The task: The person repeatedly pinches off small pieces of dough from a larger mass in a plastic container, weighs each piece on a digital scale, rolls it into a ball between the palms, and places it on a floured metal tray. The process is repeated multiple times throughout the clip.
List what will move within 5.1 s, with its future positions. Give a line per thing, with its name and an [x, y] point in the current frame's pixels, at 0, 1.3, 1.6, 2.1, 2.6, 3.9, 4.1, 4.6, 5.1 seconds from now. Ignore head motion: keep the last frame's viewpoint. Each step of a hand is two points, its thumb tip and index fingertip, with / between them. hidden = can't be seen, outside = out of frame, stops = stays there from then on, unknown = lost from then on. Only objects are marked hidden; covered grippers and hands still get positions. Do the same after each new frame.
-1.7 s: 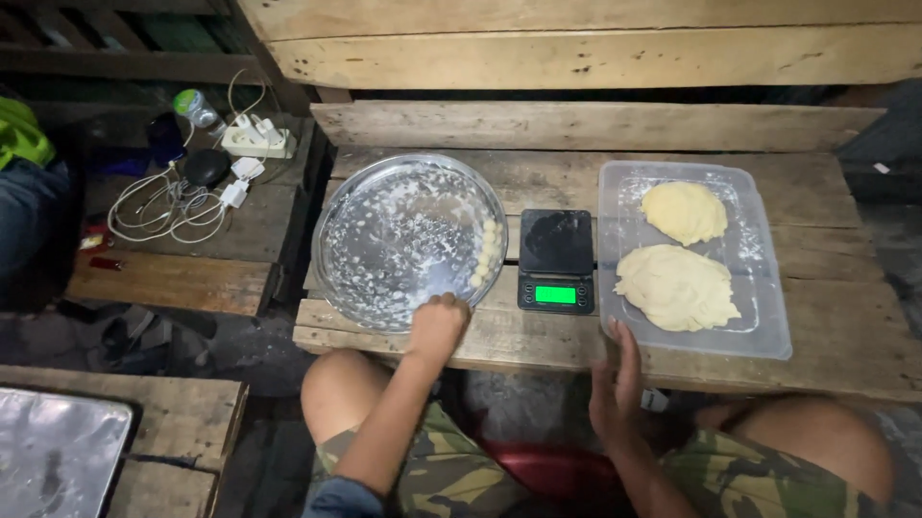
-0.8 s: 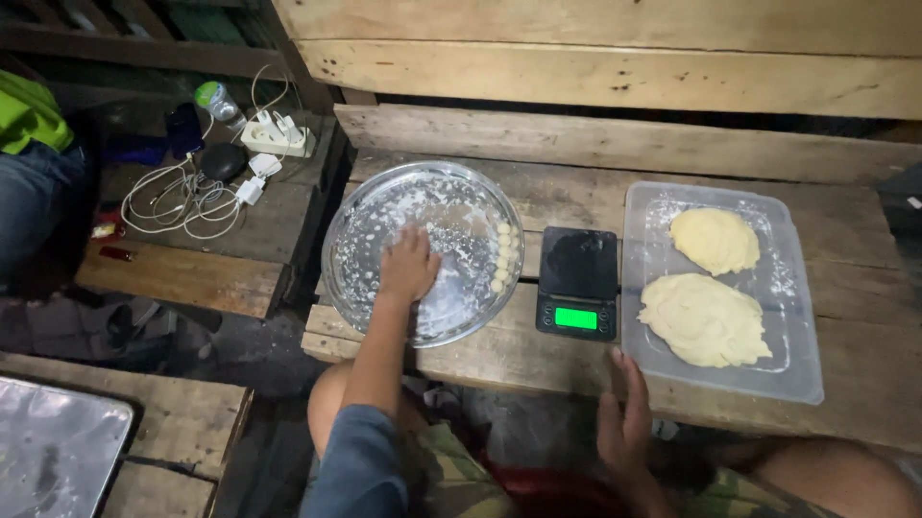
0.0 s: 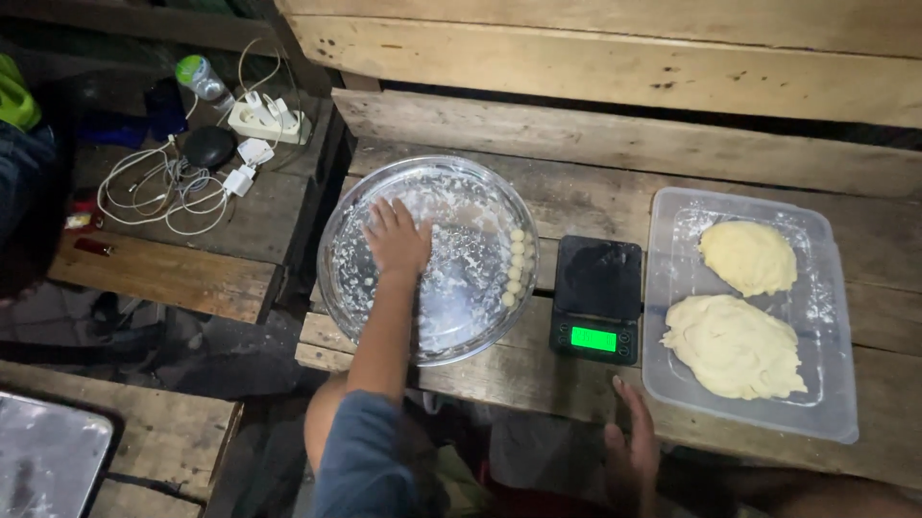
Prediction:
small piece of dough: hidden hidden hidden hidden hidden hidden [777, 378] [791, 384] [896, 407]
left hand: [432, 219]/[399, 198] [383, 347]/[373, 352] [520, 330]/[505, 292] [545, 304]/[535, 265] [498, 279]/[537, 255] [760, 419]/[783, 367] [770, 433]/[781, 368] [772, 435]/[789, 371] [783, 425]/[797, 365]
right hand: [613, 427]/[626, 387] [801, 424]/[820, 385] [827, 426]/[847, 395] [783, 408]/[799, 376] [787, 409]/[810, 379] [769, 377]/[786, 372] [771, 379]/[783, 378] [786, 379]/[794, 372] [879, 423]/outside

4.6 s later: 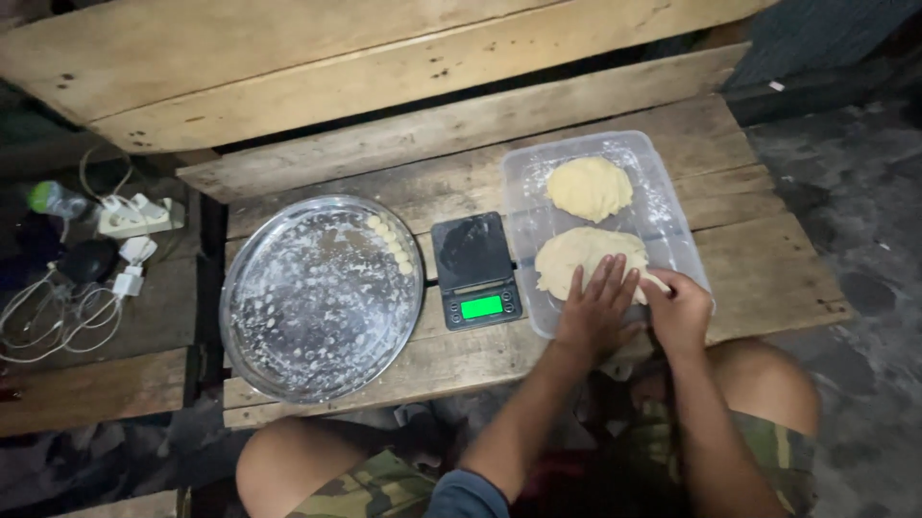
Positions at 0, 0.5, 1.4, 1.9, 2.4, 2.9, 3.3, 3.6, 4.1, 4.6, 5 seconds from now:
small piece of dough: [655, 282] [709, 271] [502, 371] [489, 249] [476, 258] stops
left hand: [645, 331]/[637, 273] [641, 320]/[631, 266] [490, 381]/[486, 383] [473, 384]/[476, 349] [500, 394]/[506, 386] [498, 400]/[514, 388] [505, 397]/[516, 374] [503, 397]/[517, 367] [502, 396]/[507, 392] [505, 396]/[509, 397] [509, 394]/[517, 387]
right hand: [643, 279]/[648, 271] [690, 289]/[718, 265] [512, 381]/[512, 367] [480, 262]/[485, 256] [589, 285]/[605, 263] [644, 296]/[651, 295] [642, 296]/[648, 294] [643, 296]/[651, 302] [657, 285]/[661, 289] [499, 263]/[501, 273] [473, 253]/[494, 263]

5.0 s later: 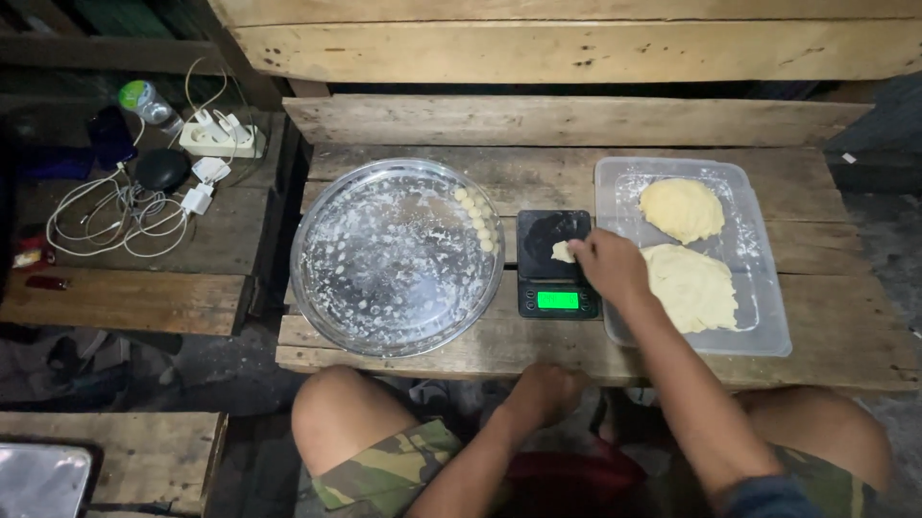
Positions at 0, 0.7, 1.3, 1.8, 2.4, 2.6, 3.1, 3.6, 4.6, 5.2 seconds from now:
small piece of dough: [562, 252] [562, 252] [562, 252] [562, 250] [556, 261] [557, 322] [559, 311] [565, 255] stops
left hand: [576, 391]/[582, 386] [568, 396]/[579, 394] [575, 394]/[577, 397] [580, 390]/[575, 390] [562, 346]/[552, 344] [560, 331]/[548, 315] [571, 312]/[572, 311] [569, 253]/[559, 248] unknown
right hand: [574, 245]/[592, 260] [730, 326]/[726, 334] [730, 315]/[734, 306] [564, 255]/[576, 256] [566, 276]/[568, 267] [576, 332]/[573, 318] [670, 338]/[681, 331] [712, 292]/[724, 294] [724, 299]/[727, 294] [643, 297]/[651, 275]

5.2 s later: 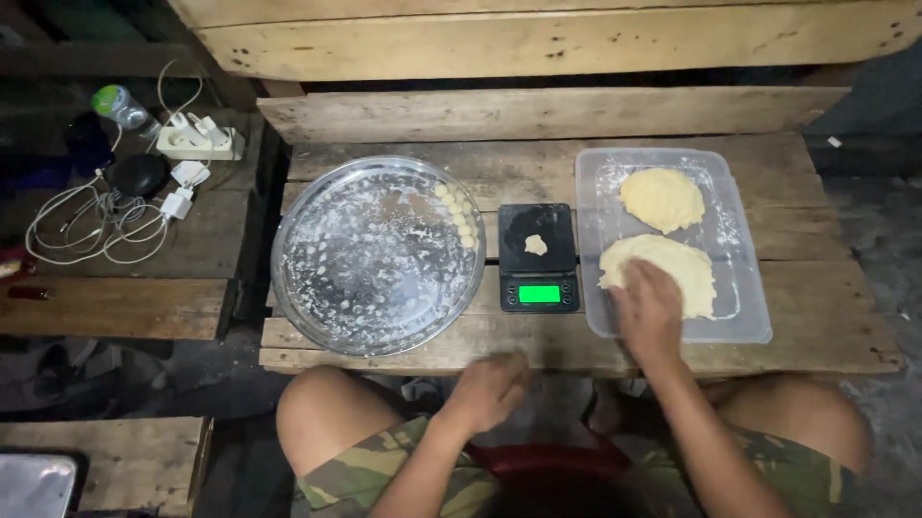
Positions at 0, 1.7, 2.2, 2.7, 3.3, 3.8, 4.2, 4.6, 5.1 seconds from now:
small piece of dough: [536, 245] hidden hidden hidden hidden hidden [525, 365] [486, 320] [436, 261]
left hand: [517, 388]/[513, 385] [532, 402]/[581, 347] [571, 398]/[577, 367] [543, 406]/[564, 357] [540, 363]/[572, 343] [561, 383]/[554, 366] [536, 370]/[534, 349] [439, 289]/[451, 279] [447, 262]/[446, 251]
right hand: [616, 285]/[623, 263] [535, 430]/[555, 367] [525, 426]/[546, 363] [549, 412]/[569, 351] [543, 411]/[560, 350] [537, 420]/[549, 361] [635, 413]/[655, 340] [720, 379]/[729, 330] [669, 349]/[670, 315]

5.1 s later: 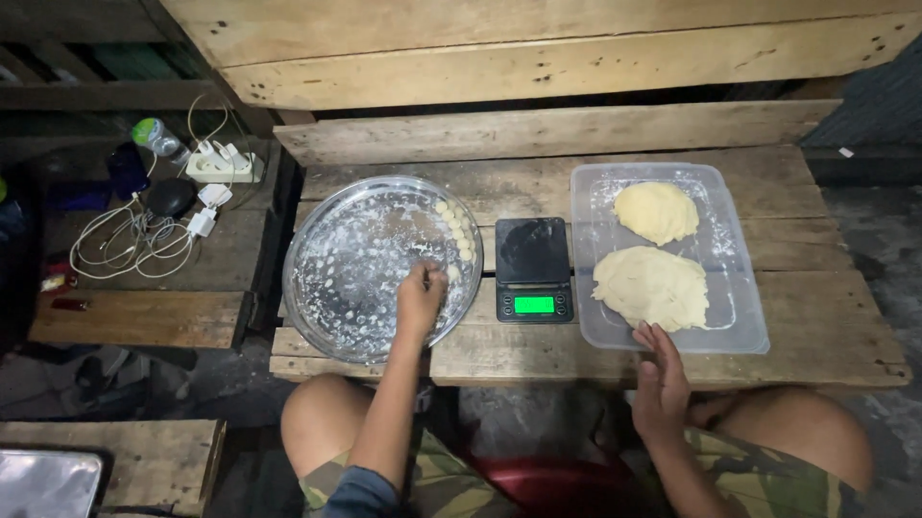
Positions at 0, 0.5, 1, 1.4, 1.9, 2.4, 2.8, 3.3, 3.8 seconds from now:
small piece of dough: [431, 276] [431, 235] [431, 200] [436, 198] stops
left hand: [441, 277]/[441, 267] [421, 238]/[414, 212] [418, 215]/[427, 190] [424, 209]/[436, 190] [426, 218]/[434, 185] [418, 272]/[424, 264] [449, 220]/[433, 188] [480, 205]/[452, 182] [664, 335]/[684, 300]
right hand: [647, 359]/[653, 327] [639, 352]/[649, 325] [636, 344]/[646, 319] [631, 342]/[644, 315] [630, 340]/[642, 315] [703, 336]/[735, 301] [728, 328]/[750, 301] [736, 315]/[756, 296] [682, 318]/[696, 317]

